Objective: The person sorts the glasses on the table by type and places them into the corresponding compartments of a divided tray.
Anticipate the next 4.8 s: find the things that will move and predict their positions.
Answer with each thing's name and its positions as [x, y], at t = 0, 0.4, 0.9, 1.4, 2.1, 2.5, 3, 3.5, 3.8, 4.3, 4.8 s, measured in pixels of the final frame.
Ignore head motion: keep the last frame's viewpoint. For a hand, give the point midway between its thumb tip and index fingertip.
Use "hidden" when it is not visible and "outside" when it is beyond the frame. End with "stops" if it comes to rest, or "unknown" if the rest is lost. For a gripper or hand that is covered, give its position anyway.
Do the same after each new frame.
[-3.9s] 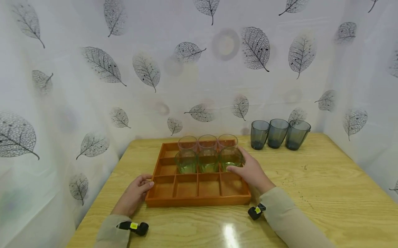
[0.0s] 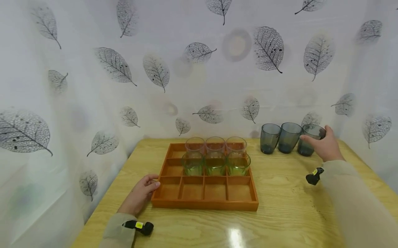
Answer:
smoky blue-gray glass: [310, 140] [310, 140] [311, 141] [311, 146] [308, 149] [293, 156] [269, 162] [245, 166] [230, 167] [208, 169] [195, 176]
right hand: [316, 130] [316, 130] [316, 132] [315, 135] [311, 139] [297, 146] [270, 152] [245, 156] [229, 158] [206, 161] [192, 169]

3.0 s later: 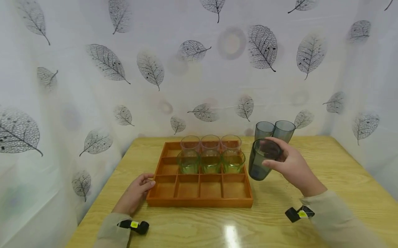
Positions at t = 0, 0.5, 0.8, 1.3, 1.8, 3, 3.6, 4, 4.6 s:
smoky blue-gray glass: [263, 159] [239, 164] [225, 165] [203, 167] [190, 175] [186, 179] stops
right hand: [264, 149] [240, 154] [224, 156] [201, 159] [188, 167] [183, 173] [201, 157] [220, 146] [256, 135]

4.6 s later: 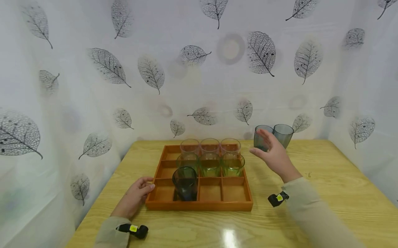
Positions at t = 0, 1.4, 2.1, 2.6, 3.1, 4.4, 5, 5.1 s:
smoky blue-gray glass: [283, 136] [283, 136] [280, 138] [281, 140] [282, 144] [262, 162] [240, 168] [235, 169]
right hand: [256, 138] [288, 127] [284, 128] [283, 132] [283, 135] [261, 154] [239, 161] [234, 162]

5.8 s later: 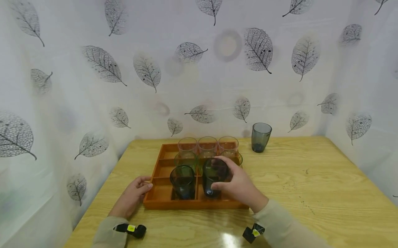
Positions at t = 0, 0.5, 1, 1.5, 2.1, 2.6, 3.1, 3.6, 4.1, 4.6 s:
right hand: [211, 171] [208, 177] [208, 175] [213, 169] [229, 156] [252, 143] [268, 135] [268, 128] [265, 124] [264, 125]

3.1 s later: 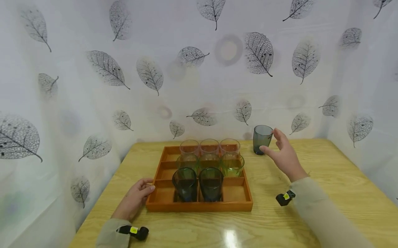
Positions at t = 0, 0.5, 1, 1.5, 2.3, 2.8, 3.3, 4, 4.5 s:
smoky blue-gray glass: [262, 139] [262, 139] [262, 139] [261, 139] [260, 141] [262, 145] [263, 151] [261, 158] [256, 164]
right hand: [270, 137] [270, 130] [267, 126] [265, 127] [260, 132] [261, 135] [262, 141] [260, 149] [254, 156]

